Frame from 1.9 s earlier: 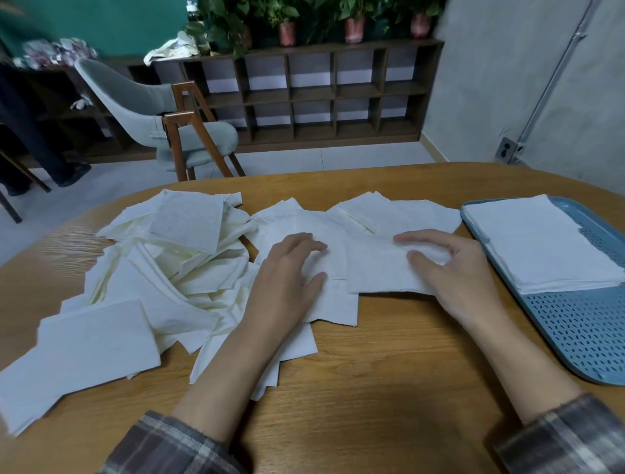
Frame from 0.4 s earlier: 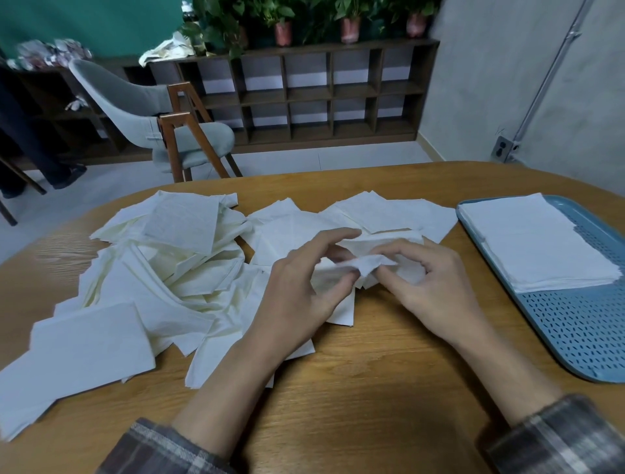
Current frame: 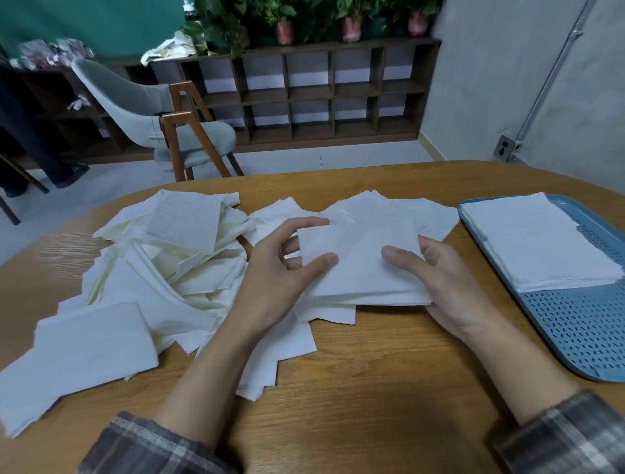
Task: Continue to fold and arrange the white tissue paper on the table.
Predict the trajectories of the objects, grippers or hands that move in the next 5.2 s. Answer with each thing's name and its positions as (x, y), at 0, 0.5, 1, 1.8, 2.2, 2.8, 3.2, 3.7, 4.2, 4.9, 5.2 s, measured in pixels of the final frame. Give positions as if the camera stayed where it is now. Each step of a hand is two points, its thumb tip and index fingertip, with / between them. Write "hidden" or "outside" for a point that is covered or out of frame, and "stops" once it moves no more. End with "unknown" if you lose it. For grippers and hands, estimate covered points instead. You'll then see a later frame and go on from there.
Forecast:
stack of folded white tissues: (365, 266) (369, 273) (372, 281) (401, 250) (405, 240) (396, 272) (362, 283) (367, 282) (369, 275) (388, 256) (390, 272)
white tissue sheet: hidden hidden (299, 235) (313, 240) (316, 242) (350, 264) (360, 282) hidden hidden hidden hidden
white tissue sheet: (330, 312) (330, 312) (330, 312) (330, 312) (330, 312) (330, 312) (330, 312) (330, 312) (330, 312) (329, 290) (343, 271)
left hand: (333, 256)/(327, 225) (344, 269)/(338, 238) (340, 256)/(346, 243) (317, 275)/(322, 258) (321, 269)/(333, 260) (344, 264)/(338, 229) (344, 266)/(336, 234) (349, 265)/(346, 239) (339, 270)/(334, 233) (348, 283)/(348, 285) (341, 252)/(342, 255)
right hand: (379, 253)/(372, 243) (384, 249)/(372, 239) (384, 250)/(394, 205) (419, 249)/(409, 227) (416, 244)/(402, 225) (382, 253)/(378, 255) (367, 268)/(365, 245) (395, 236)/(380, 216) (382, 266)/(370, 254) (406, 257)/(382, 232) (383, 258)/(367, 247)

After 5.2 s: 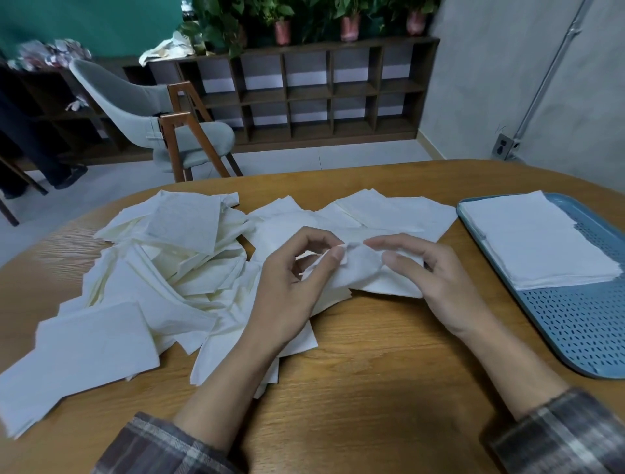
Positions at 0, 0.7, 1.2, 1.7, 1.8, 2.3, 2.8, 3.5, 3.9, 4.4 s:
stack of folded white tissues: (389, 271) (361, 269) (364, 275) (360, 266) (363, 268) (387, 251) (382, 250) (388, 263) (401, 268) (359, 277)
white tissue sheet: (342, 270) (356, 265) hidden hidden hidden hidden hidden hidden hidden hidden
white tissue sheet: hidden hidden hidden hidden hidden (330, 285) (331, 288) (345, 284) (352, 260) (351, 268)
left hand: (340, 251)/(341, 254) (341, 260)/(330, 228) (342, 259)/(331, 233) (330, 255)/(324, 225) (334, 259)/(326, 222) (339, 294)/(334, 294) (329, 301)/(328, 303) (344, 263)/(347, 264) (364, 276)/(347, 233) (338, 259)/(323, 225)
right hand: (381, 256)/(366, 246) (383, 257)/(374, 231) (373, 255)/(386, 202) (381, 255)/(370, 231) (374, 265)/(365, 248) (403, 249)/(390, 231) (402, 256)/(384, 227) (379, 284)/(360, 246) (381, 248)/(381, 253) (377, 262)/(363, 238)

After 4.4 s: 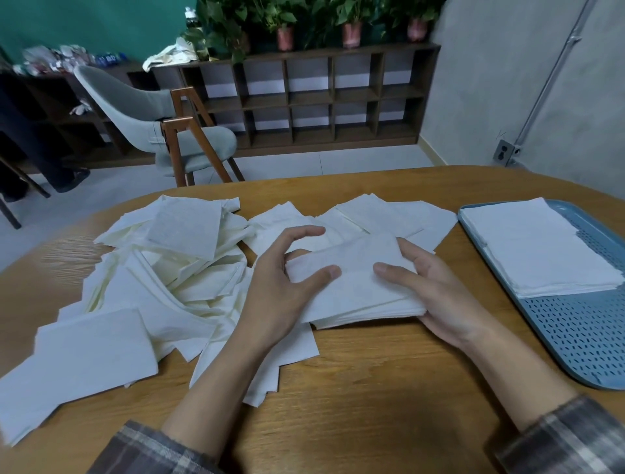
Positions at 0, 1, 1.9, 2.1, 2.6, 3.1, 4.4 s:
stack of folded white tissues: (359, 284) (359, 278) (378, 261) (377, 261) (386, 274) (374, 285) (381, 259)
white tissue sheet: hidden hidden (298, 250) (303, 247) (344, 282) (347, 264) hidden
left hand: (338, 266)/(324, 232) (336, 265)/(322, 228) (341, 281)/(341, 285) (338, 273)/(343, 275) (360, 273)/(337, 231) (330, 260)/(311, 225) (331, 277)/(324, 238)
right hand: (378, 270)/(364, 245) (370, 277)/(360, 256) (392, 268)/(373, 244) (392, 267)/(372, 246) (364, 282)/(367, 283) (384, 264)/(374, 245) (396, 259)/(385, 238)

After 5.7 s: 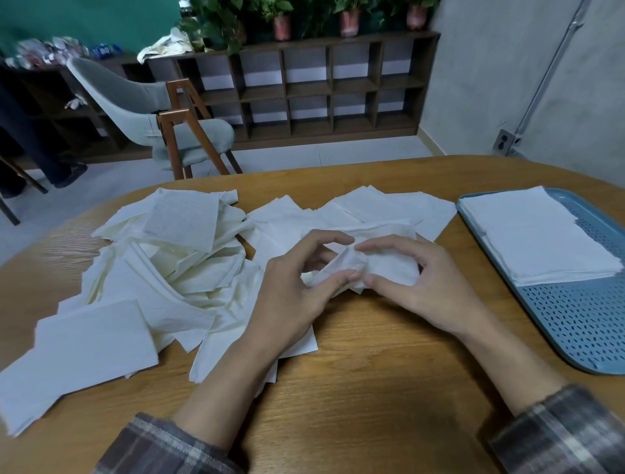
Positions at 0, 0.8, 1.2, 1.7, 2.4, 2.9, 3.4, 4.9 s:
stack of folded white tissues: (383, 256) (354, 264) (351, 269) (362, 263) (384, 241) (387, 238) (383, 240) (404, 255)
white tissue sheet: (338, 268) (350, 260) (350, 267) hidden hidden hidden hidden hidden
white tissue sheet: hidden hidden hidden hidden (323, 265) (318, 250) (318, 251) (359, 253)
left hand: (358, 270)/(350, 243) (328, 250)/(320, 221) (332, 254)/(325, 231) (336, 252)/(316, 223) (340, 280)/(333, 251) (352, 284)/(357, 277) (356, 290)/(357, 287) (350, 268)/(339, 276)
right hand: (363, 280)/(358, 252) (375, 259)/(362, 240) (371, 263)/(359, 245) (376, 252)/(372, 216) (399, 245)/(390, 222) (404, 244)/(393, 220) (401, 249)/(387, 222) (395, 233)/(390, 237)

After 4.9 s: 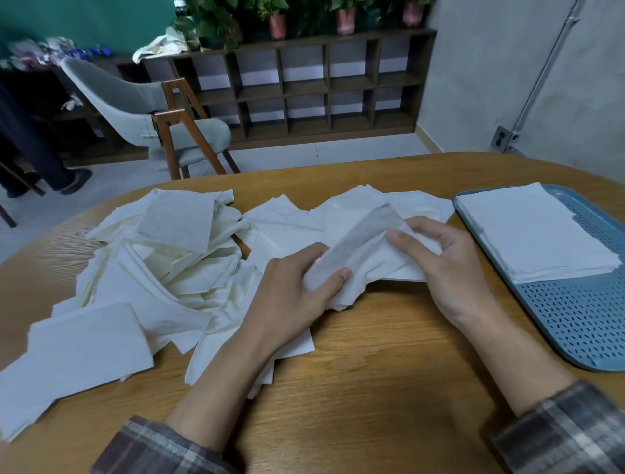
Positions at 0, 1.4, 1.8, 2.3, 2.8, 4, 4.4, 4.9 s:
stack of folded white tissues: (400, 254) (364, 262) (367, 249) (357, 256) (380, 250) (366, 260) (356, 265) (371, 249)
white tissue sheet: hidden (324, 319) (324, 319) (324, 319) (327, 306) (352, 265) (356, 264) hidden
left hand: (346, 267)/(335, 276) (331, 260)/(325, 280) (312, 272)/(328, 238) (326, 268)/(312, 218) (321, 295)/(344, 251) (325, 254)/(319, 234) (330, 253)/(320, 233) (331, 242)/(319, 223)
right hand: (391, 232)/(387, 236) (385, 235)/(375, 220) (393, 227)/(403, 183) (374, 243)/(370, 211) (397, 250)/(381, 234) (380, 238)/(377, 231) (372, 248)/(366, 220) (393, 228)/(401, 182)

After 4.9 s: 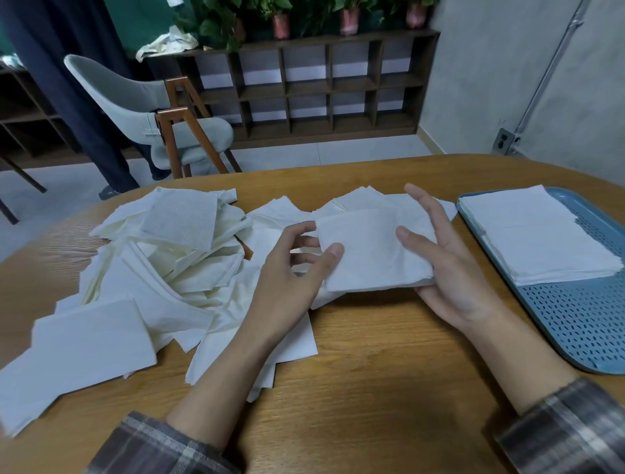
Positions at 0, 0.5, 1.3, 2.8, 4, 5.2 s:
stack of folded white tissues: (374, 249) (363, 253) (383, 244) (401, 252) (356, 279) (383, 244)
white tissue sheet: hidden hidden (331, 280) (352, 266) (354, 276) hidden
left hand: (334, 242)/(322, 223) (333, 254)/(315, 216) (347, 295)/(342, 277) (358, 270)/(341, 236) (334, 260)/(331, 239) (342, 295)/(334, 286)
right hand: (396, 229)/(405, 183) (380, 242)/(382, 204) (396, 248)/(385, 229) (384, 243)/(387, 248) (376, 246)/(359, 230) (401, 243)/(387, 228)

